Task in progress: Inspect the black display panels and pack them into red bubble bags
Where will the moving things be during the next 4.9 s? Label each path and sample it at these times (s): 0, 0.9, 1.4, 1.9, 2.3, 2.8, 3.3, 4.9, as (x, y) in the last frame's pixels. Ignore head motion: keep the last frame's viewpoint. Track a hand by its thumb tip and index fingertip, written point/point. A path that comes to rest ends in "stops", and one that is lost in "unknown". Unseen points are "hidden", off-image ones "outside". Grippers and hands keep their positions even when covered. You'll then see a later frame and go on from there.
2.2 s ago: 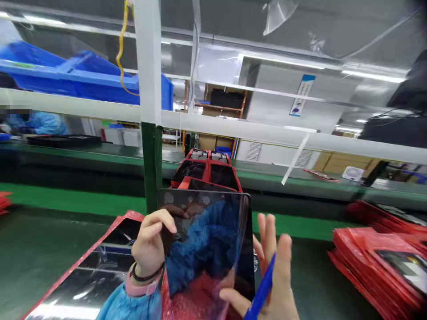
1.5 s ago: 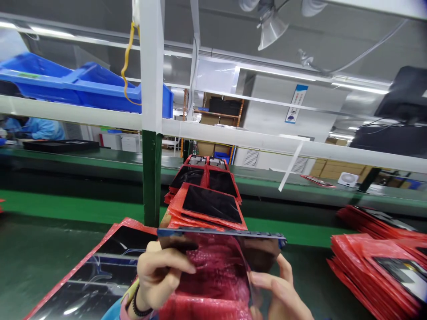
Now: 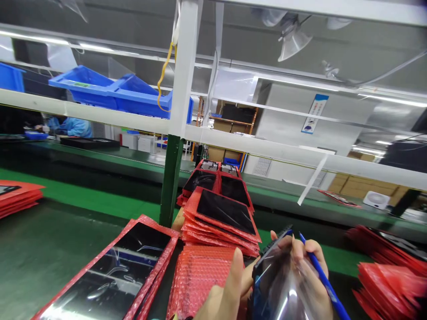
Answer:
black display panel with clear film: (279, 286) (262, 293) (259, 293) (260, 297) (257, 298) (260, 305) (244, 304) hidden
blue plastic pry tool: (324, 279) (334, 283) (337, 285) (339, 286) (331, 280) (327, 286) (288, 266) outside
left hand: outside/(254, 242) (220, 242)/(226, 221) (231, 245)/(222, 218) (232, 236)/(221, 212) (227, 229)/(221, 211) (229, 231)/(224, 216) (200, 234)/(203, 221) unknown
right hand: (298, 253)/(305, 256) (287, 250)/(289, 236) unknown

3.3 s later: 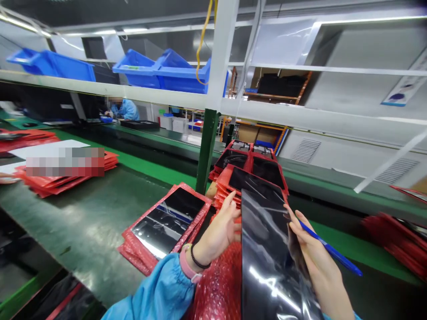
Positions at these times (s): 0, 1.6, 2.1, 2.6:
black display panel with clear film: (274, 262) hidden hidden (172, 233)
blue plastic pry tool: (328, 248) (314, 298) (302, 290) outside
red bubble bag: (220, 284) hidden hidden (176, 242)
right hand: (290, 220)/(294, 212) (306, 275)/(299, 265) (305, 278)/(288, 252) (314, 307)/(298, 296)

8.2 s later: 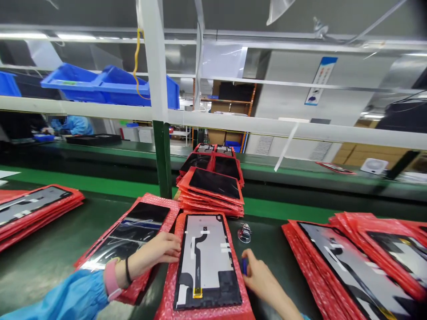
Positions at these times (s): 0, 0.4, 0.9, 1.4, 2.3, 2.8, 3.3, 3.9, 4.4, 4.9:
black display panel with clear film: (207, 260) (206, 259) (208, 234) (210, 210) (202, 204) (202, 206) (204, 207) (207, 208) (205, 202) (218, 206)
blue plastic pry tool: hidden (242, 265) (256, 266) (287, 233) (244, 231) (244, 240) (276, 228) (268, 229) (268, 220) (261, 216)

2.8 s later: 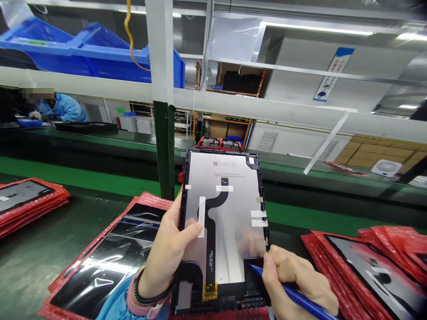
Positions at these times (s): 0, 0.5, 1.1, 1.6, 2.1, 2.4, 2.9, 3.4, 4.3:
black display panel with clear film: (223, 229) (227, 232) (229, 232) (225, 220) (249, 233) (252, 228) (263, 227) (264, 228) (209, 198)
blue plastic pry tool: (297, 296) (359, 286) (329, 274) (322, 255) (328, 260) (332, 271) (347, 288) (355, 286) (286, 274)
left hand: (205, 219)/(199, 187) (206, 218)/(200, 187) (212, 218)/(209, 188) (206, 210)/(203, 185) (217, 229)/(242, 225) (249, 311)/(274, 286) (225, 242)/(230, 251) (201, 194)/(199, 198) (142, 202)/(144, 202)
right hand: (259, 254)/(286, 298) (331, 234)/(291, 229) (264, 235)/(265, 222) (274, 221)/(265, 210) (309, 227)/(284, 232) (289, 237)/(282, 241) (307, 250)/(293, 218) (319, 247)/(296, 235) (256, 249)/(269, 203)

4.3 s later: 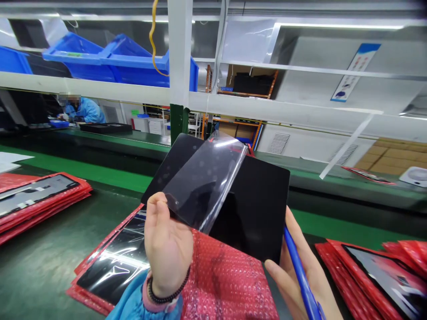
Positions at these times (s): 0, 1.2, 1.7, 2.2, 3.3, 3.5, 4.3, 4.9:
black display panel with clear film: (223, 197) (227, 218) (217, 225) (222, 230) (231, 251) (231, 252) (264, 266) (275, 256)
blue plastic pry tool: (302, 277) hidden hidden outside (303, 290) (308, 297) (403, 319) (343, 251)
left hand: (161, 198)/(163, 197) (167, 186)/(169, 186) (166, 185)/(167, 182) (169, 184)/(170, 182) (186, 207)/(194, 211) (186, 213)/(198, 219) (212, 246)/(201, 221) (251, 293)/(225, 211)

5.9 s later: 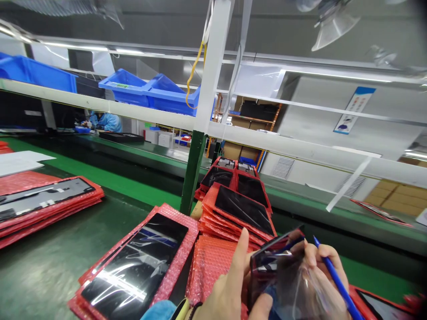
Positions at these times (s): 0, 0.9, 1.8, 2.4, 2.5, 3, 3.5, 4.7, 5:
black display panel with clear film: (280, 280) (275, 286) (270, 294) (270, 293) (271, 293) (269, 294) (277, 288) (307, 311) (286, 292)
blue plastic pry tool: (338, 281) (340, 285) (345, 288) (345, 287) (346, 288) (349, 291) (349, 292) (361, 306) (370, 311)
right hand: (307, 261)/(318, 258) (298, 255)/(303, 245) (298, 253)/(304, 244) (296, 251)/(304, 247) (298, 251)/(309, 247) (306, 255)/(311, 245) (306, 262)/(325, 255) (331, 283)/(332, 273) (318, 258)/(324, 253)

